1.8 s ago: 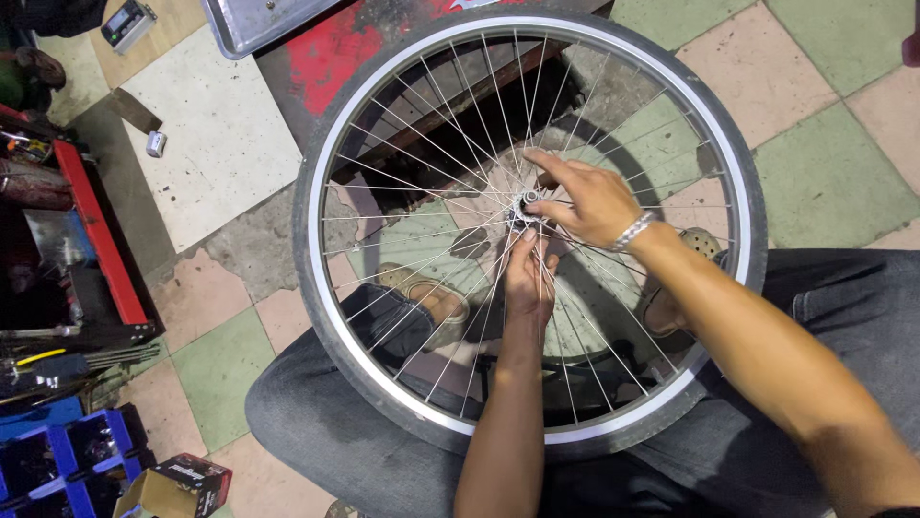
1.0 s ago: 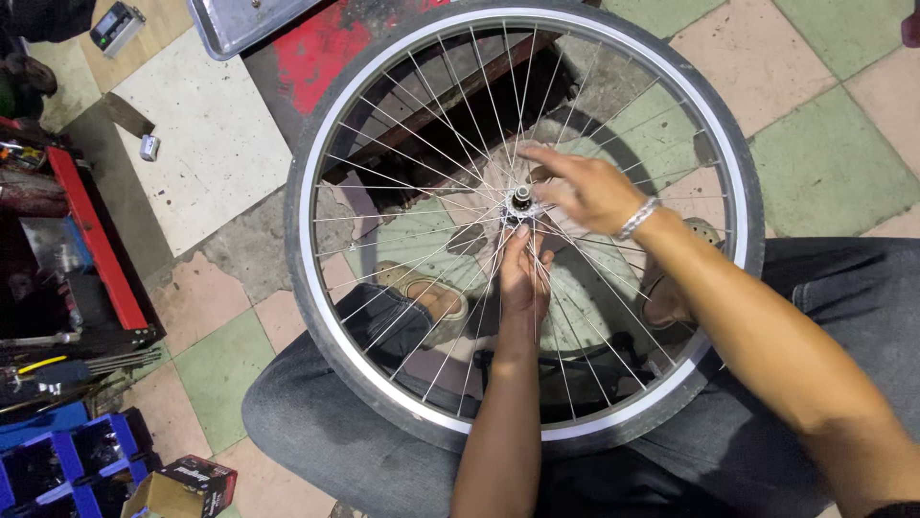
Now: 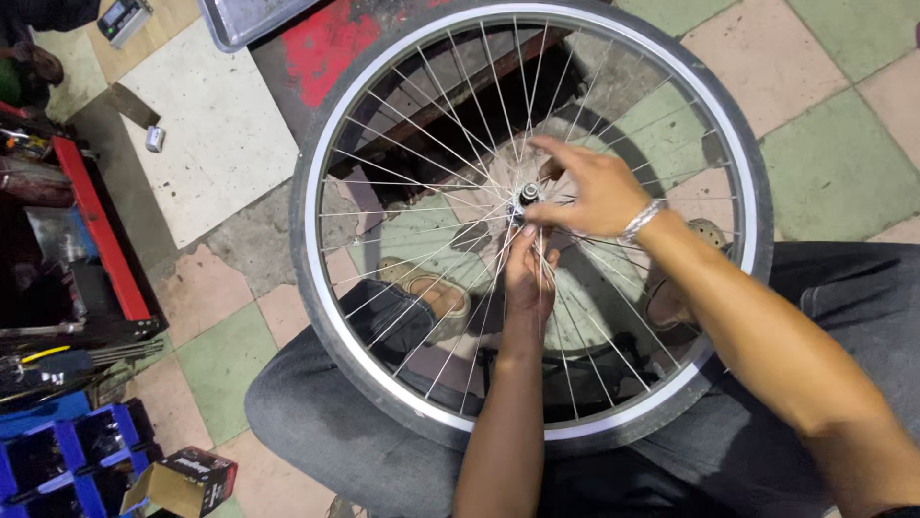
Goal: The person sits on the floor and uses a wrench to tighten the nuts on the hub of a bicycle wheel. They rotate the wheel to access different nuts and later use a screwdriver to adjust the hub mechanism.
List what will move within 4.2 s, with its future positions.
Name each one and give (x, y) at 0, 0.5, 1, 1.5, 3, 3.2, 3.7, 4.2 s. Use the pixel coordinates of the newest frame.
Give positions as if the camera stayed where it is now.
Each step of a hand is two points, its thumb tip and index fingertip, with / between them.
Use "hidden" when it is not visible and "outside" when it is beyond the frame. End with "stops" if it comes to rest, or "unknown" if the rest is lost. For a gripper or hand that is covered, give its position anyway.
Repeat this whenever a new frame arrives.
right hand: (532, 206)/(533, 143) (533, 202)/(532, 148) (537, 193)/(531, 146) (539, 192)/(531, 145) (529, 198)/(528, 143) (543, 173)/(551, 138) (533, 210)/(523, 197) (528, 209)/(539, 190)

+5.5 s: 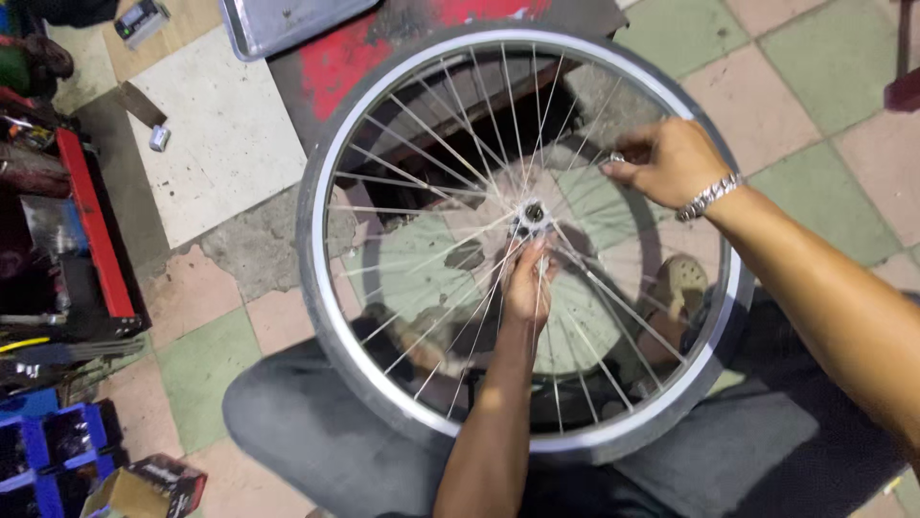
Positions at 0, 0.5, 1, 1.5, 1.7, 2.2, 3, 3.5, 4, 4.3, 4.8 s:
bicycle wheel with silver rim: (530, 230) (485, 168) (388, 174) (325, 184) (318, 214) (304, 280) (317, 315) (211, 168) (244, 121) (238, 119) (238, 114)
small metal axle nut: (614, 160) outside hidden hidden hidden hidden hidden (612, 14) stops
yellow-handled screwdriver: hidden hidden hidden outside outside (50, 264) outside outside (444, 86) (440, 55) (442, 30)
left hand: (536, 247)/(528, 233) (486, 192)/(500, 179) (396, 191)/(406, 185) (333, 186)/(340, 190) (316, 210)/(323, 212) (264, 293)/(281, 291) (329, 318)/(340, 318) (319, 140)/(287, 164) (353, 113)/(294, 117) (349, 127)/(302, 118) (347, 124)/(291, 114)
right hand: (605, 168)/(614, 146) outside outside (298, 12)/(309, 12) (38, 68)/(44, 65) (82, 279)/(68, 280) outside (489, 126)/(477, 124) (461, 150)/(449, 160) (460, 108)/(447, 132) (461, 85)/(457, 105)

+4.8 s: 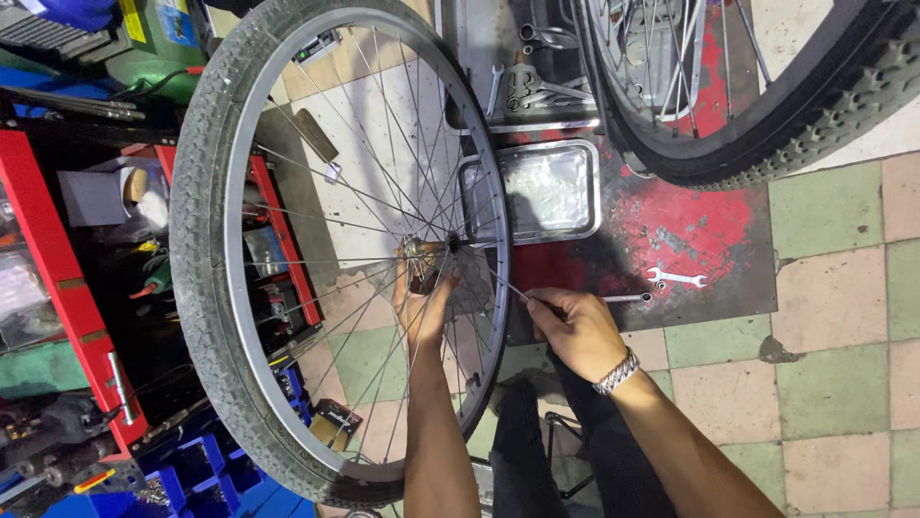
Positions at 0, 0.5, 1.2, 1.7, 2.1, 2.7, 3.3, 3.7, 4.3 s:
bicycle wheel with silver rim: (388, 249) (387, 249) (376, 248) (391, 254) (382, 254) (382, 257) (377, 250) (375, 248) (367, 247)
yellow-handled screwdriver: (528, 299) (543, 304) (549, 317) (535, 319) (520, 321) (519, 308) (562, 282) (567, 285) (543, 239)
right hand: (531, 303)/(527, 297) (546, 311)/(539, 309) (554, 324)/(545, 319) (544, 323)/(535, 316) (523, 326)/(517, 316) (525, 308)/(522, 299) (566, 285)/(560, 282) (570, 285)/(565, 280) (537, 242)/(540, 234)

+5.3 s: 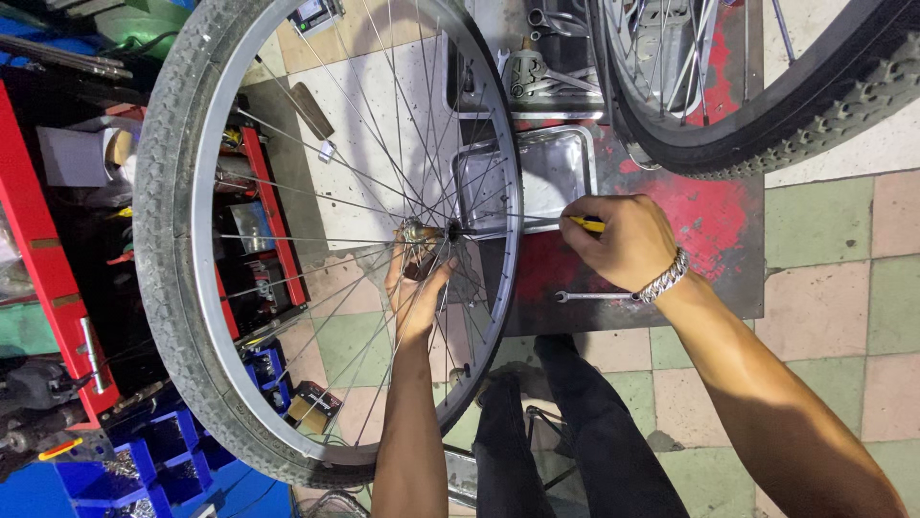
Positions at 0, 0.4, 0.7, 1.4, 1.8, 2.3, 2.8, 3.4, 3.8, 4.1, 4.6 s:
bicycle wheel with silver rim: (378, 235) (378, 236) (378, 237) (383, 239) (378, 241) (367, 243) (364, 248) (395, 254) (405, 262) stops
yellow-handled screwdriver: (575, 222) (601, 233) (583, 234) (558, 222) (582, 217) (569, 219) (571, 232) (589, 246) (595, 253) (601, 249) (596, 266)
left hand: (451, 263)/(427, 235) (453, 264)/(418, 231) (457, 267)/(428, 235) (458, 269)/(427, 235) (454, 270)/(421, 235) (451, 271)/(414, 236) (448, 272)/(420, 245) (437, 279)/(425, 256) (431, 285)/(425, 260) (429, 286)/(425, 262) (438, 287)/(429, 262)
right hand: (565, 224)/(569, 217) (588, 233)/(592, 224) (572, 237)/(574, 230) (549, 228)/(553, 216) (573, 224)/(577, 216) (564, 222)/(569, 215) (562, 229)/(572, 227) (584, 245)/(588, 235) (589, 249)/(595, 241) (596, 243)/(601, 232) (587, 262)/(587, 254)

